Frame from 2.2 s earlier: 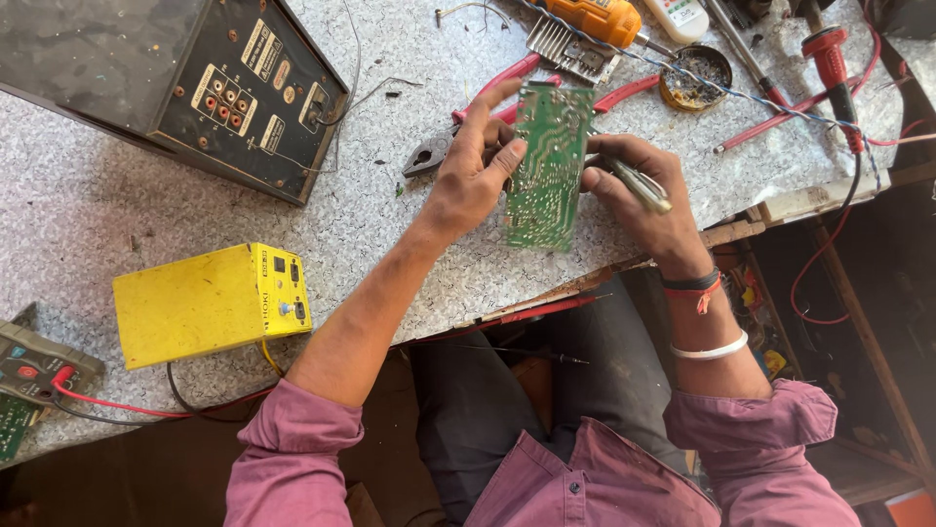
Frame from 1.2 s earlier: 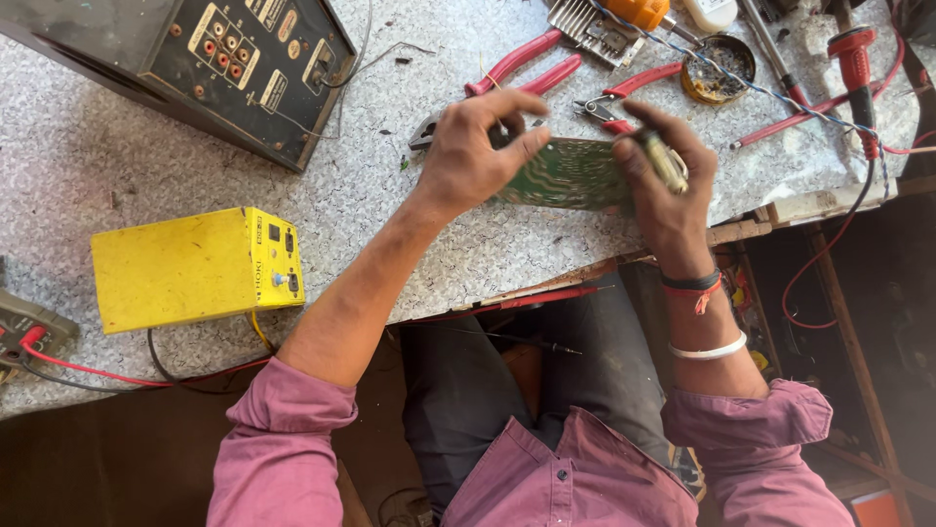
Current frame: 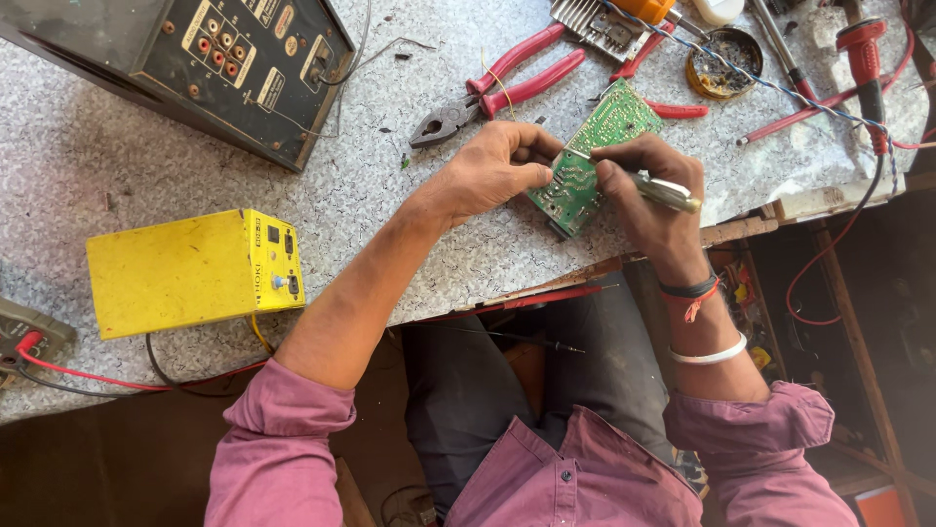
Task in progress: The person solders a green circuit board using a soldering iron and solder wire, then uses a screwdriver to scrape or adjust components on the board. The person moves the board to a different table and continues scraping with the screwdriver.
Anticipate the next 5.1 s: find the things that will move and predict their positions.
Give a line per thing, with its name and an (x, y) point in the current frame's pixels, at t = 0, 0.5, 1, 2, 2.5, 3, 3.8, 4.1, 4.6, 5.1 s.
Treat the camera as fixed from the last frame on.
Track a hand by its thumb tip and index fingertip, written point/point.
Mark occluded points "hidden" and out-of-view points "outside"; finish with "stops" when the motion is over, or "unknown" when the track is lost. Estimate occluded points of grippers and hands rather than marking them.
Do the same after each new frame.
green circuit board: (594, 157) (595, 159) (595, 160) (594, 159) (584, 169) (597, 146) (585, 108) (577, 103) (572, 110) (564, 130)
clear-handled tester screwdriver: (646, 186) (647, 185) (643, 190) (640, 190) (664, 187) (678, 182) (666, 123) (651, 113) (625, 146) (597, 182)
left hand: (551, 178)/(566, 158) (551, 180)/(562, 164) (551, 179)/(561, 163) (552, 177)/(564, 162) (567, 154)/(551, 172) (556, 169)/(560, 157) (543, 127)/(523, 65) (454, 337)/(453, 299) outside (478, 371)/(437, 323)
right hand: (601, 166)/(597, 157) (599, 163)/(593, 160) (597, 166)/(592, 159) (591, 169)/(587, 160) (617, 167)/(611, 160) (634, 155)/(629, 146) (631, 119)/(629, 87) (617, 114)/(608, 79) (596, 113)/(591, 79) (548, 189)/(551, 153)

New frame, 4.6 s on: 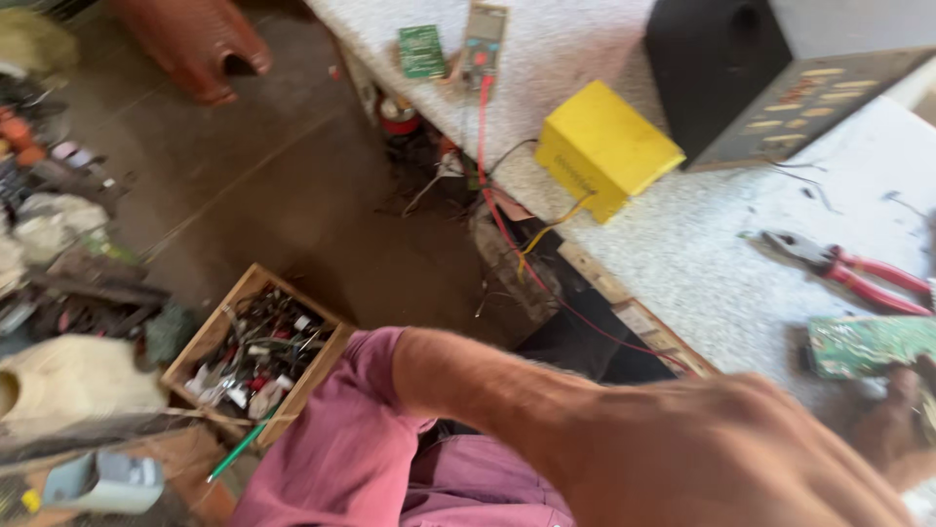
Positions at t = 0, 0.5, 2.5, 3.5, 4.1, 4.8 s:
green circuit board: (877, 346) (876, 345) (239, 51) outside outside outside
clear-handled tester screwdriver: (889, 403) (853, 395) (192, 32) hidden hidden hidden
left hand: outside (667, 383)/(672, 333) outside/(253, 10) outside outside outside
right hand: (897, 364)/(916, 346) (809, 361)/(847, 346) (782, 76)/(825, 61) outside outside outside

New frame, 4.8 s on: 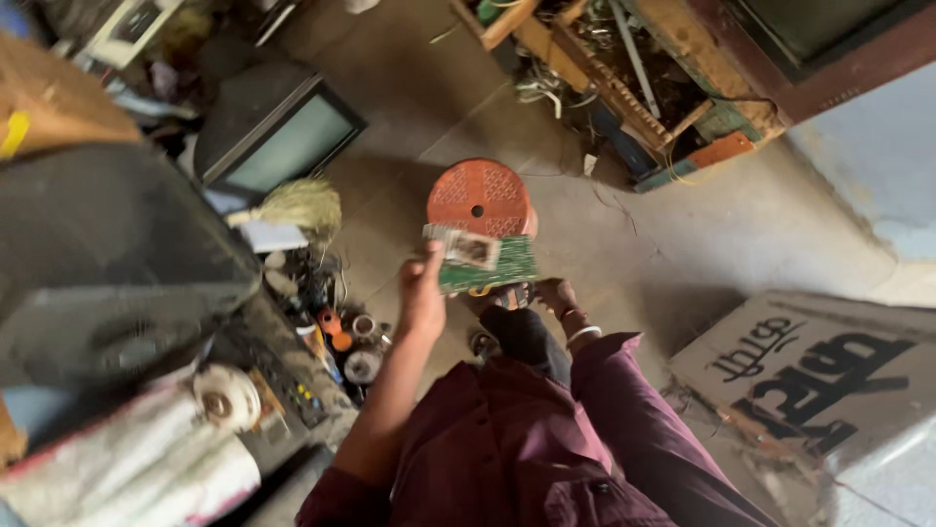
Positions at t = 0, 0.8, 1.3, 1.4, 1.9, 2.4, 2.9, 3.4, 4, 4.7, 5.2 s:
green circuit board: (487, 265) (428, 159) (596, 281) (620, 324) (592, 269) (683, 189) (674, 204) (670, 206) (767, 211) (858, 295) outside
finned aluminium heat sink: (462, 247) (424, 130) (614, 249) (636, 299) (610, 251) (708, 176) (701, 192) (692, 192) (786, 197) (879, 276) outside
orange plastic stool: (481, 214) (483, 225) (468, 282) (470, 294) (513, 332) (532, 307) (524, 260) (511, 269) (576, 282) (677, 311) (699, 338)
left hand: (438, 232)/(444, 240) (410, 112)/(403, 130) (615, 210)/(615, 225) (648, 257)/(652, 263) (645, 241)/(637, 249) (754, 165)/(734, 175) (741, 188)/(722, 198) (731, 182)/(706, 195) (835, 181)/(802, 197) (931, 262)/(900, 270) outside
right hand: (515, 262)/(511, 271) (458, 167)/(466, 176) (486, 262)/(484, 262) (486, 289)/(481, 288) (536, 336)/(534, 336) (585, 294)/(567, 294) (577, 225)/(576, 246) (566, 224)/(562, 257) (668, 245)/(658, 266) (798, 314)/(788, 326) (864, 362)/(843, 364)

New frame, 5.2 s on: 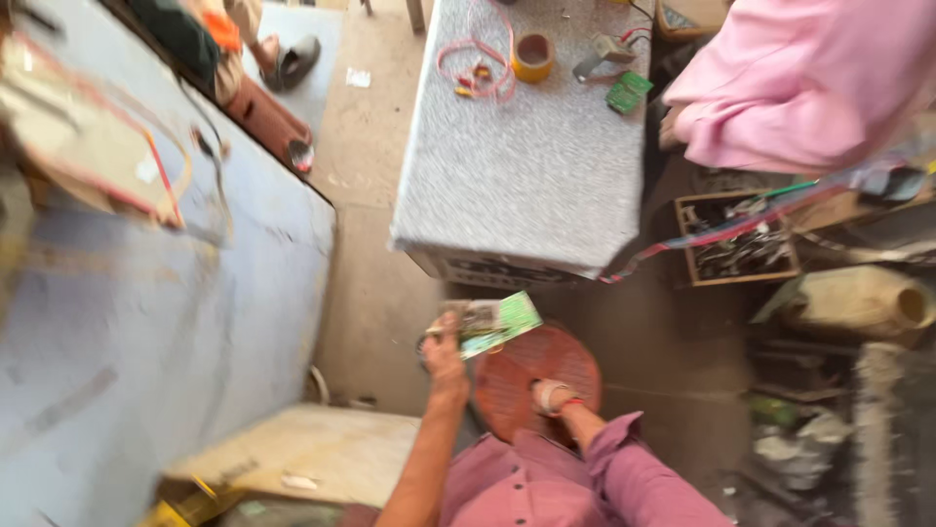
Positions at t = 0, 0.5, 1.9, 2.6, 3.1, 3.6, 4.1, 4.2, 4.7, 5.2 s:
green circuit board: (494, 325) (539, 191) (565, 229) (553, 222) stops
clear-handled tester screwdriver: hidden hidden (536, 218) (518, 215) (513, 214) (517, 216) (557, 200) (556, 202) (559, 214) (567, 234)
finned aluminium heat sink: (471, 316) (530, 183) (556, 209) (532, 203) (525, 198) (495, 202) stops
orange plastic stool: (537, 384) (522, 330) hidden hidden hidden hidden hidden hidden hidden hidden
left hand: (446, 298)/(451, 297) (521, 156)/(527, 161) (538, 206)/(538, 206) (517, 209)/(515, 198) (512, 207)/(496, 193) (481, 216)/(466, 195) (503, 220)/(499, 206) (524, 238)/(513, 210) (536, 254)/(521, 210) (532, 254)/(520, 211)
right hand: (525, 404)/(529, 394) (513, 343)/(514, 335) (492, 297)/(486, 281) (532, 228)/(540, 213) (535, 223)/(541, 205) (533, 225)/(533, 210) (565, 211)/(570, 204) (560, 214)/(565, 207) (570, 223)/(577, 219) (576, 219)/(581, 212)

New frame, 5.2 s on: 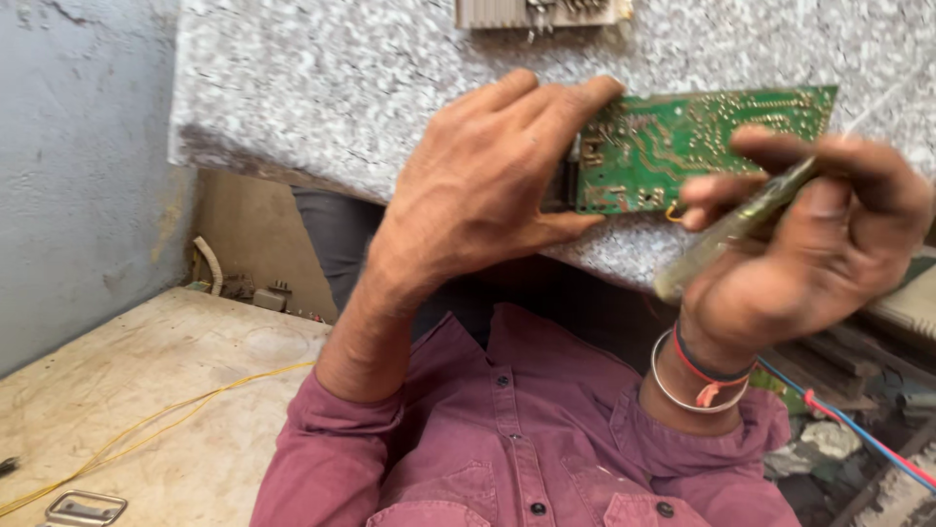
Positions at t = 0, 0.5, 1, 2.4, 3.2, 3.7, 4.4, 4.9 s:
clear-handled tester screwdriver: (753, 217) (730, 303) (732, 282) (699, 252) (702, 261) stops
left hand: (591, 219)/(607, 73) (600, 247)/(602, 92) (601, 250)/(600, 105) (594, 216)/(602, 83) (589, 217)/(602, 83) (587, 220)/(601, 85) stops
right hand: (846, 185)/(850, 145) (693, 256)/(664, 204) (654, 227)/(658, 214) (622, 199)/(641, 174) (623, 204)/(641, 181) stops

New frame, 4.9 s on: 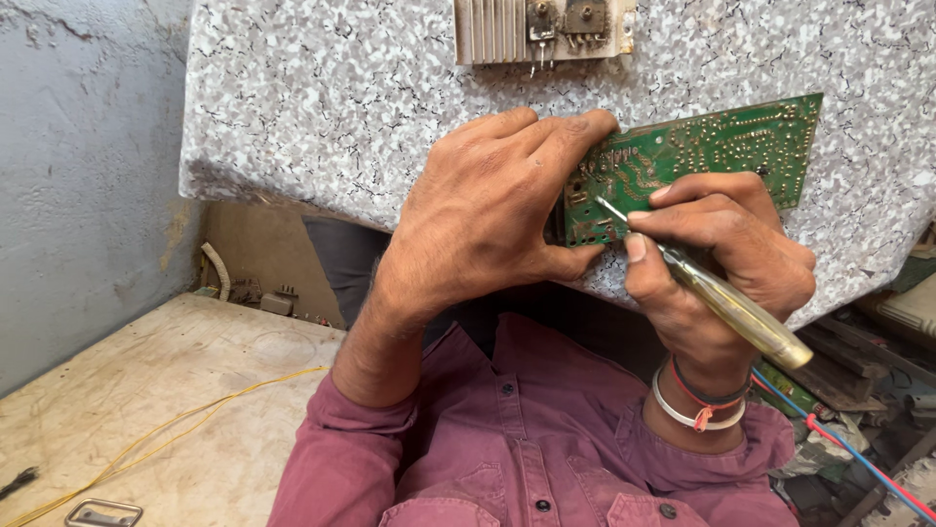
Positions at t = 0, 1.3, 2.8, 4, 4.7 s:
clear-handled tester screwdriver: (714, 290) (714, 297) (712, 293) (693, 297) (683, 306)
right hand: (631, 229)/(645, 209) (638, 230)/(647, 212) (625, 234)/(639, 213) (614, 238)/(635, 220) (609, 239)/(629, 228)

